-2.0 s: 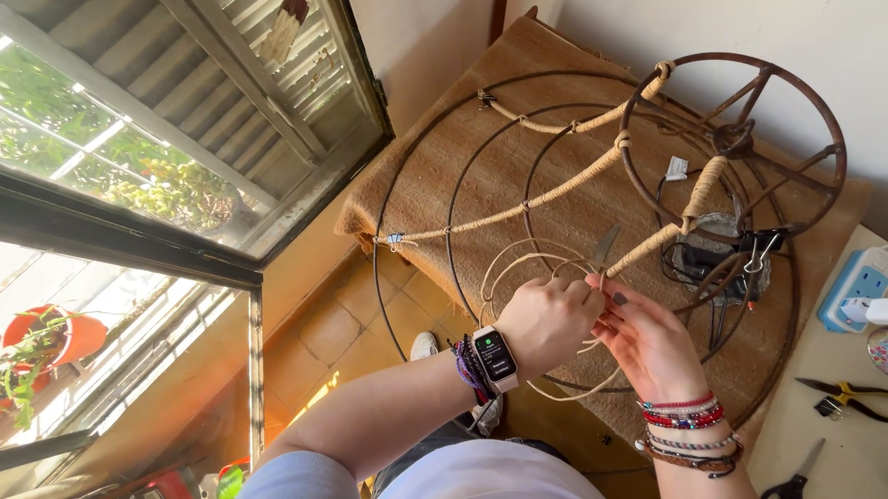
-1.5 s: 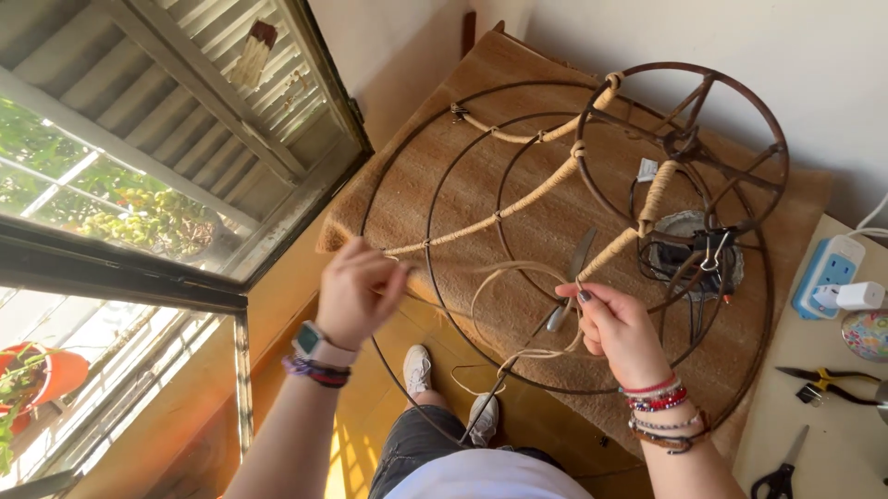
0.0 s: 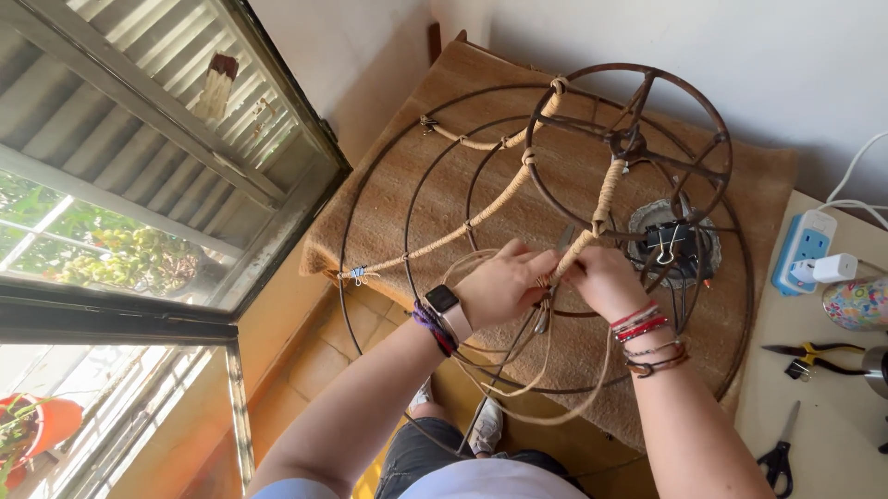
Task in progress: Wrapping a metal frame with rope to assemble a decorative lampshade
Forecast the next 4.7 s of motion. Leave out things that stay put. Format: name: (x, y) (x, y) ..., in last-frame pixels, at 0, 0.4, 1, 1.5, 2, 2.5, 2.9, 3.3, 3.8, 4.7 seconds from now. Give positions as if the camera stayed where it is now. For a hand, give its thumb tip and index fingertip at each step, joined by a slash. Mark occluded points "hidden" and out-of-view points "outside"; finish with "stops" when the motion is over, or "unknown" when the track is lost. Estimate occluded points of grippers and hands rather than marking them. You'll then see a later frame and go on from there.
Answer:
tan rope: (527, 333) (512, 316) (528, 345) (528, 328) (567, 331) (525, 306) (553, 314) (519, 319) (528, 332) (536, 335)
left hand: (543, 294)/(561, 265) (571, 405)/(545, 407) (513, 293)/(551, 236) (534, 414)/(504, 452) (528, 277)/(532, 274) (545, 300)/(555, 275) (549, 404)/(549, 401) (461, 352)/(464, 346) (475, 281)/(484, 289) (507, 367)/(506, 368)
right hand: (562, 264)/(568, 275) (568, 338)/(545, 305) (566, 309)/(564, 308) (570, 313)/(566, 312) (571, 309)/(566, 310) (557, 273)/(564, 278) (571, 353)/(552, 319) (565, 314)/(569, 332) (569, 315)/(572, 329) (579, 319)/(571, 315)

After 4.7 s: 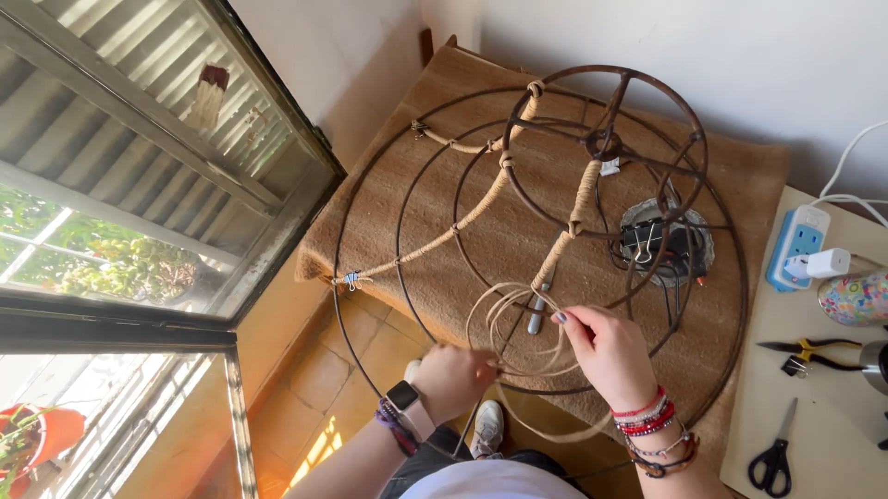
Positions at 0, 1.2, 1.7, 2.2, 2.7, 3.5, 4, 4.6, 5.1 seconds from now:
tan rope: (524, 335) (517, 324) (524, 309) (518, 307) (541, 340) (550, 332) (517, 328) (510, 312) (526, 334)
left hand: (496, 369)/(496, 369) (431, 352)/(416, 365) (508, 254)/(525, 267) (448, 308)/(418, 255) (510, 280)/(522, 282) (514, 284)/(538, 263) (500, 311)/(492, 297) (492, 308)/(469, 281) (557, 385)/(541, 424)
right hand: (566, 318)/(558, 315) (563, 325)/(541, 312) (565, 329)/(546, 316) (563, 331)/(544, 317) (564, 327)/(546, 316) (564, 331)/(545, 319) (565, 337)/(567, 326) stops

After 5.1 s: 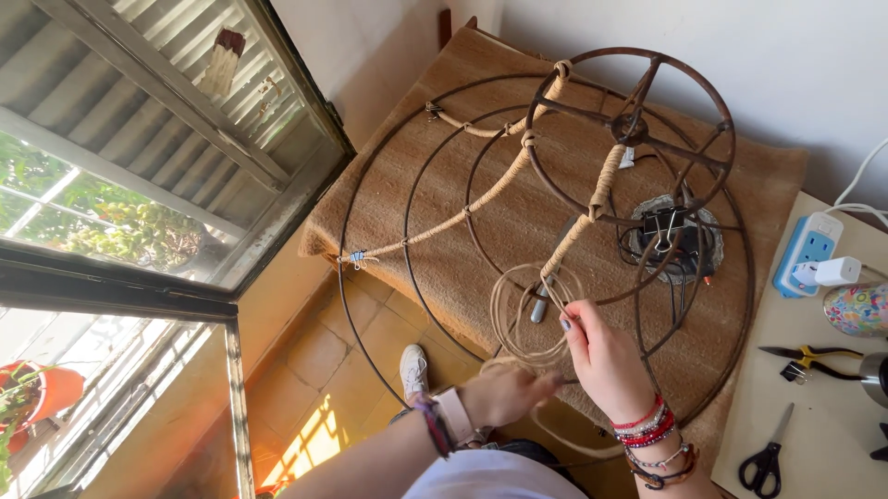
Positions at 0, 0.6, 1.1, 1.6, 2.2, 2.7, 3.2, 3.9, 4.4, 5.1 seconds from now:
tan rope: (534, 322) (527, 324) (547, 315) (531, 308) (527, 306) (531, 314) (550, 301) (544, 277) (546, 278) (533, 331)
left hand: (562, 373)/(542, 411) (508, 266)/(530, 255) (501, 290)/(520, 227) (496, 288)/(473, 230) (526, 278)/(519, 277) (527, 409)/(506, 412) (517, 321)/(537, 292) (525, 280)/(522, 276) (520, 289)/(524, 268) (555, 364)/(573, 358)
right hand: (569, 327)/(566, 317) (568, 328)/(564, 316) (571, 330)/(565, 322) (584, 306)/(594, 326) (561, 276)/(562, 251) (577, 328)/(562, 297) (576, 314)/(569, 308) (576, 320)/(569, 311) stops

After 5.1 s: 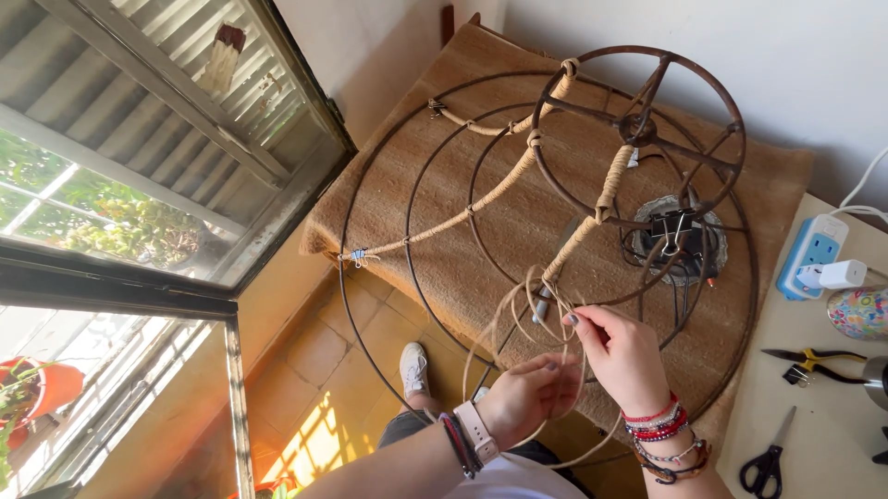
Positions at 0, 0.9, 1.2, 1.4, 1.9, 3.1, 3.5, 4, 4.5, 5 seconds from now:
tan rope: (534, 333) (520, 329) (545, 327) (542, 314) (532, 295) (531, 299) (508, 299) (530, 343) (529, 337) (552, 286)
left hand: (557, 366)/(575, 360) (486, 341)/(498, 349) (517, 296)/(529, 243) (495, 252)/(514, 251) (530, 334)/(451, 374) (520, 293)/(513, 287) (537, 421)/(509, 414) (511, 287)/(542, 241) (510, 378)/(513, 395) (490, 232)/(498, 238)
right hand: (579, 319)/(569, 318) (575, 319)/(563, 307) (573, 326)/(562, 316) (574, 328)/(563, 319) (582, 324)/(582, 330) (568, 276)/(568, 243) (565, 324)/(544, 302) (570, 320)/(558, 327) (574, 322)/(563, 325) (575, 329)/(564, 320)

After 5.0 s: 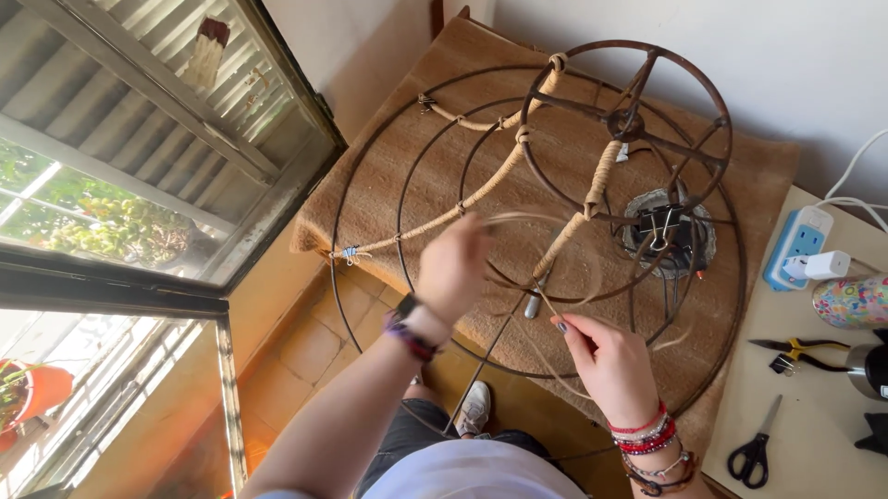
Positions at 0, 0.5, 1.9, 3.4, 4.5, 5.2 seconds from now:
tan rope: (544, 284) (535, 325) (530, 309) (515, 308) (519, 327) (557, 320)
left hand: (482, 231)/(491, 237) (521, 284)/(544, 256) (455, 313)/(470, 265) (537, 406)/(524, 401) (498, 272)/(524, 246) (503, 290)/(515, 263)
right hand: (567, 327)/(556, 318) (571, 326)/(565, 320) (564, 326)/(558, 321) (553, 327)/(528, 300) (549, 312)/(539, 303) (568, 317)/(553, 299)

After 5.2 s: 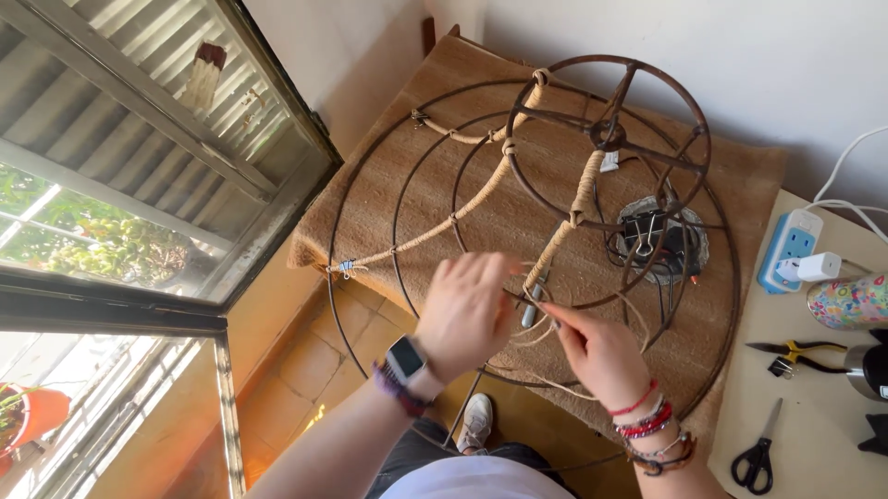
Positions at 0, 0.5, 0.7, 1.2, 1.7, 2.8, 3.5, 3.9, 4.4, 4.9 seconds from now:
tan rope: (552, 326) (536, 312) (527, 287) (511, 297) (536, 312) (520, 333) (535, 324) (535, 312) (500, 283) (509, 301)
left hand: (497, 297)/(508, 270) (521, 290)/(523, 274) (510, 295)/(503, 282) (517, 405)/(498, 399) (493, 282)/(508, 246) (518, 284)/(520, 259) (449, 304)/(450, 265) (513, 291)/(529, 272) (492, 327)/(478, 316) (396, 326)/(398, 340)
right hand: (563, 322)/(548, 305) (537, 268)/(531, 265) (565, 275)/(547, 259) (551, 329)/(526, 309) (549, 327)/(535, 312) (556, 330)/(542, 319) (565, 325)/(562, 321) (549, 276)/(555, 280) (554, 312)/(561, 280) (537, 329)/(526, 312)

